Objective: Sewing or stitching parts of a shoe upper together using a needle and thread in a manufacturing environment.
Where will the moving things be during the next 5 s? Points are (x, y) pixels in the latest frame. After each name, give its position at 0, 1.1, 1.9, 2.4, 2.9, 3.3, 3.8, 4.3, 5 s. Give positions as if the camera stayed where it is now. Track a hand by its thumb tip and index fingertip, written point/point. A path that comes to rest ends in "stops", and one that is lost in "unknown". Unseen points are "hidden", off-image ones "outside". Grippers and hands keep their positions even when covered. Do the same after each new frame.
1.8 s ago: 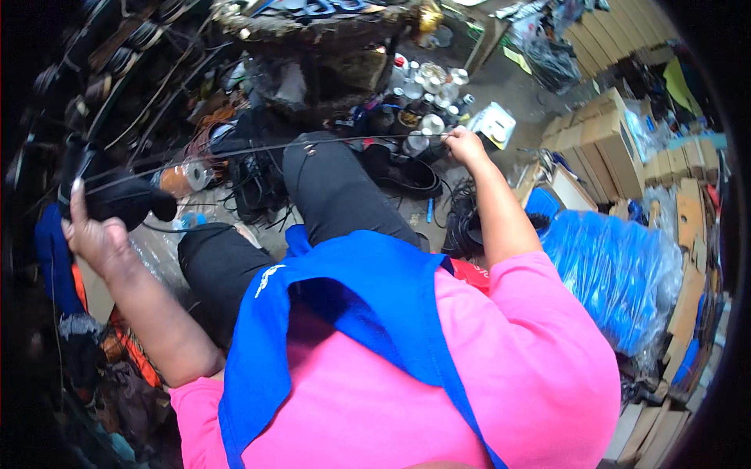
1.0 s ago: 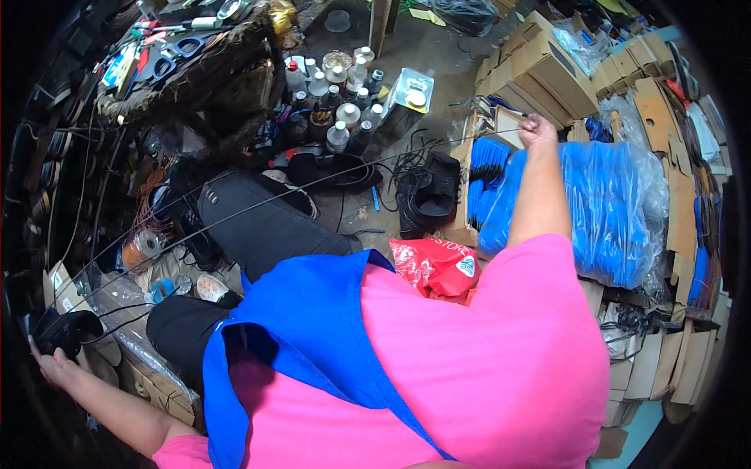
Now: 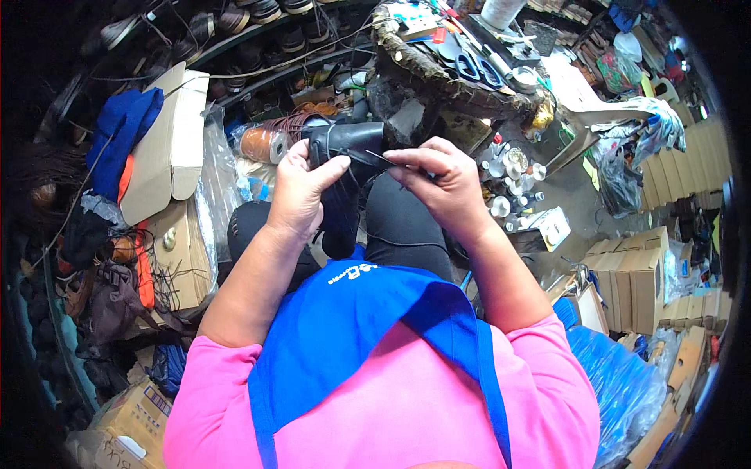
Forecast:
black leather shoe upper: (347, 158) (346, 170) (349, 196) (341, 195) (327, 189) (360, 185) (356, 188) (373, 180) (376, 176)
long black stitching thread: (393, 243) (358, 214) (397, 242) (386, 244) (323, 221) (292, 188) (278, 206) (253, 183) (233, 163)
steel sewing needle: (377, 155) (366, 173) (365, 197) (340, 196) (312, 197) hidden hidden hidden hidden
left hand: (347, 160)/(338, 141) (338, 170)/(342, 162) (344, 206)/(348, 190) (333, 209)/(327, 196) (304, 198)/(302, 193) (231, 205)/(236, 198) (175, 180)/(180, 166) unknown
right hand: (398, 173)/(392, 156) (379, 182)/(370, 171) (381, 199)/(379, 187) (369, 197)/(382, 188) (328, 183)/(343, 190) (374, 166)/(384, 178) (377, 171)/(373, 178) (395, 160)/(388, 168) (393, 153)/(384, 160)

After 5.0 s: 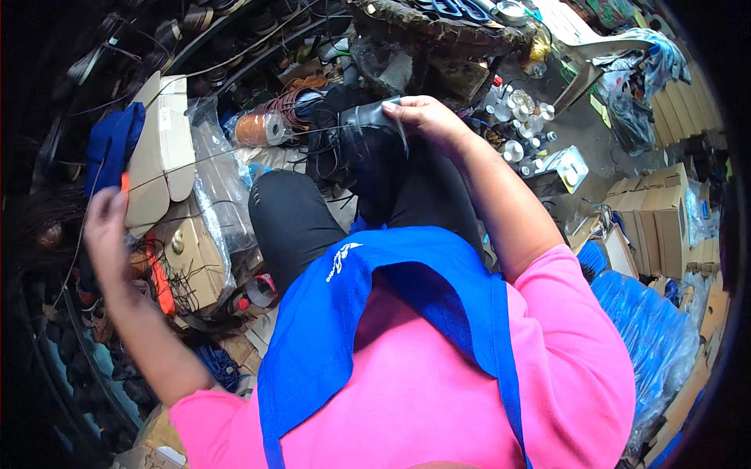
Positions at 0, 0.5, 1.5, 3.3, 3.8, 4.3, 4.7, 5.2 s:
black leather shoe upper: (371, 134) (350, 148) (316, 178) hidden hidden (138, 143) (380, 170) (363, 202)
long black stitching thread: (223, 152) (255, 213) (296, 171) (408, 162) (439, 167) (514, 185) (431, 177) (319, 246)
left hand: (119, 204)/(118, 200) (174, 215)/(160, 191) (280, 188)/(276, 200) unknown
right hand: (385, 106)/(378, 116) (362, 121)/(355, 130) (364, 155)/(365, 157) (541, 120)/(542, 123) (627, 194)/(626, 195) (710, 245)/(707, 237) (572, 133)/(561, 120) (394, 212)/(404, 198)

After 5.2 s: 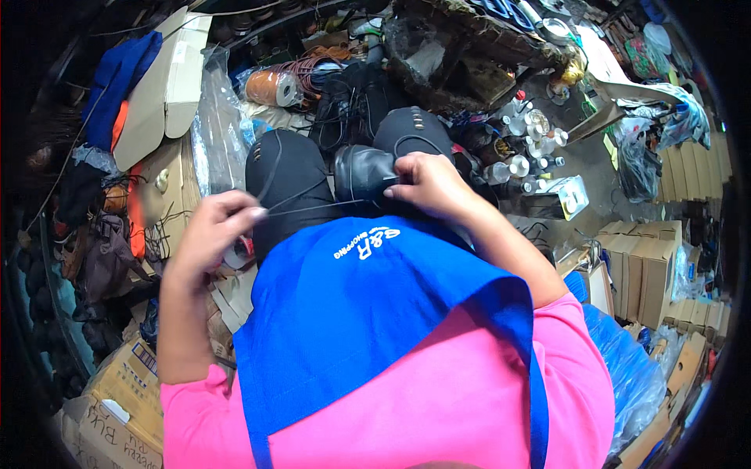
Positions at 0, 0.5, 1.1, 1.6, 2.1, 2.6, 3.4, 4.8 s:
black leather shoe upper: (364, 176) (387, 152) (373, 155) stops
long black stitching thread: (311, 208) (377, 170) (351, 161) (351, 161) (351, 161) (350, 156) (347, 160) (354, 163)
steel sewing needle: hidden hidden hidden hidden hidden (402, 144) (387, 154) (379, 159)
left hand: (259, 217)/(258, 220) (358, 171)/(353, 144) (340, 160)/(356, 105) (368, 146)/(370, 117) (372, 143)/(372, 117) (368, 146)/(374, 117) (366, 147)/(373, 117) (339, 133)/(330, 108)
right hand: (394, 193)/(407, 181) (413, 164)/(436, 166) (389, 150)/(413, 126) (631, 173)/(630, 165) (691, 311)/(694, 312) (425, 154)/(420, 141) (403, 163)/(399, 156) (394, 163)/(390, 153)

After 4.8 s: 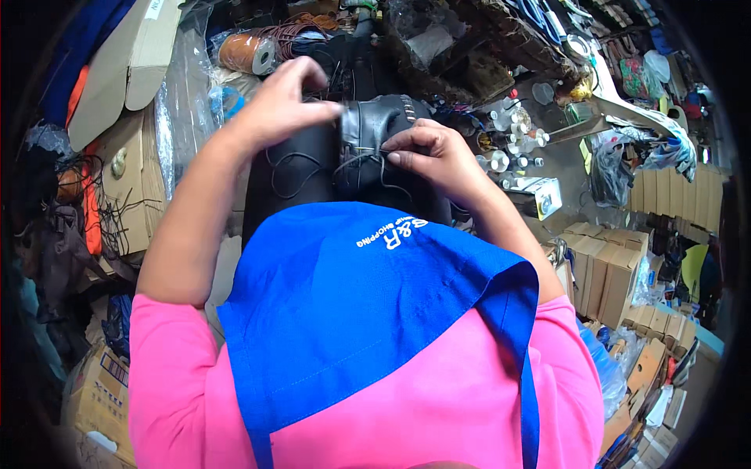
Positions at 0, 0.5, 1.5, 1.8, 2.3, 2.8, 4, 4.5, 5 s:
black leather shoe upper: (368, 138) (358, 140) (358, 139) (359, 139) (366, 136) (348, 135) stops
long black stitching thread: (358, 158) (356, 159) (357, 161) (358, 162) (369, 170) (379, 173) (357, 164) (351, 152) (338, 164)
steel sewing needle: hidden (350, 142) (354, 149) (354, 149) (358, 147) (337, 147) (353, 150) (370, 142) hidden
steel sewing needle: (380, 152) (369, 150) (367, 149) (365, 149) (354, 139) (351, 147) (341, 146) (339, 137) hidden
left hand: (333, 116)/(325, 84) (320, 150)/(336, 137) (320, 154)/(343, 143) (328, 151)/(345, 142) (348, 150)/(352, 139) (322, 145)/(322, 140) (333, 151)/(338, 137) (331, 149)/(325, 143) (324, 151)/(330, 147)
right hand: (394, 157)/(390, 146) (399, 176)/(380, 156) (398, 163)/(377, 151) (389, 161)/(373, 148) (376, 154)/(376, 146) (421, 127)/(427, 125) (361, 158)/(367, 157) (384, 158)/(392, 154) (375, 158)/(369, 152)

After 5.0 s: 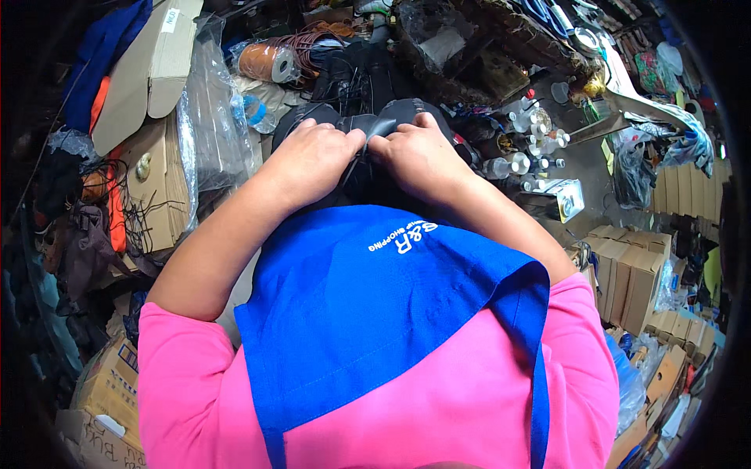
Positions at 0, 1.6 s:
left hand: (340, 154)/(345, 150) (65, 202)/(59, 182)
right hand: (391, 161)/(384, 155) (621, 215)/(622, 199)

